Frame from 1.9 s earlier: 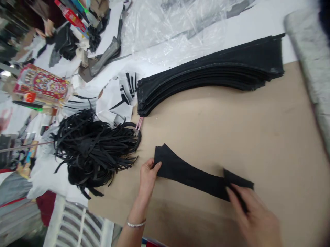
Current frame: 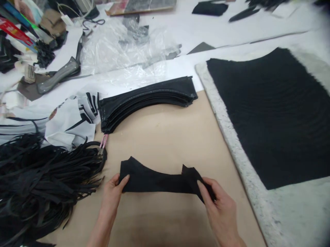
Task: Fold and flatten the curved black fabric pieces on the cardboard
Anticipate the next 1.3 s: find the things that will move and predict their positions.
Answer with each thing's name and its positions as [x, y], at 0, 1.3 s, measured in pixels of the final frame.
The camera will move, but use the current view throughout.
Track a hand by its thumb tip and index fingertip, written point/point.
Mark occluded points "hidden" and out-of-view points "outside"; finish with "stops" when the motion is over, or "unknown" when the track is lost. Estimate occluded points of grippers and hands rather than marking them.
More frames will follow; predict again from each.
curved black fabric piece: [165, 183] outside
left hand: [132, 175]/[130, 174] [305, 186]/[272, 178]
right hand: [201, 185]/[200, 182] outside

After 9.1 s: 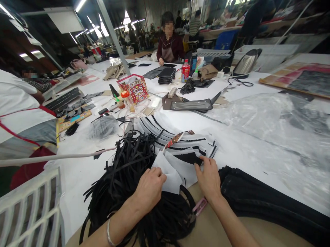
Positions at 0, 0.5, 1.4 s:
white fabric scrap: [168, 173] [168, 173] [160, 168]
black triangular fabric scrap: [190, 158] [186, 160] [174, 176]
right hand: [199, 164]/[200, 157] [191, 162]/[194, 160] [177, 193]/[172, 187]

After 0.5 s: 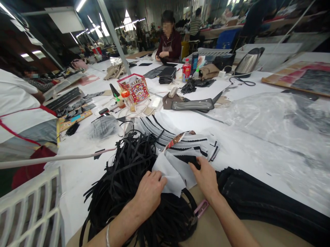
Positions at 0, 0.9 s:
white fabric scrap: [169, 174] [161, 169]
black triangular fabric scrap: [188, 161] [175, 177]
right hand: [193, 163]/[195, 160] [178, 194]/[173, 188]

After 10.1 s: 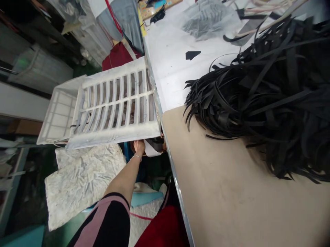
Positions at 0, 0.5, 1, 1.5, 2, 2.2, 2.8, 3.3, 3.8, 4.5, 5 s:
left hand: [146, 141]/[142, 139] [173, 188]/[159, 196] outside outside unknown

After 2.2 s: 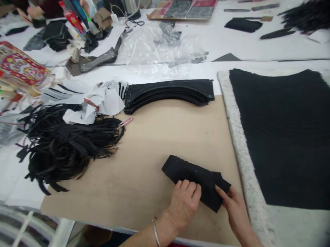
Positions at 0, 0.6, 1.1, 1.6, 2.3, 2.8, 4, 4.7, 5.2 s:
curved black fabric piece: [195, 178] [194, 178] [194, 179] [193, 178] [173, 148] [176, 148] [173, 147] [170, 159] [165, 187]
left hand: [197, 192]/[200, 186] [193, 194]/[201, 190] [193, 194]/[199, 190] [187, 191]/[196, 187] [125, 145]/[121, 141] [123, 147]/[124, 143] [126, 144]/[125, 139] [129, 156]/[128, 150] [123, 176]/[123, 174]
right hand: [217, 187]/[216, 182] [219, 187]/[217, 182] [218, 186]/[216, 182] [218, 187]/[217, 181] [215, 141]/[218, 139] [137, 145]/[137, 143] [136, 139]/[137, 139] [216, 163]/[219, 162] [211, 189]/[212, 185]

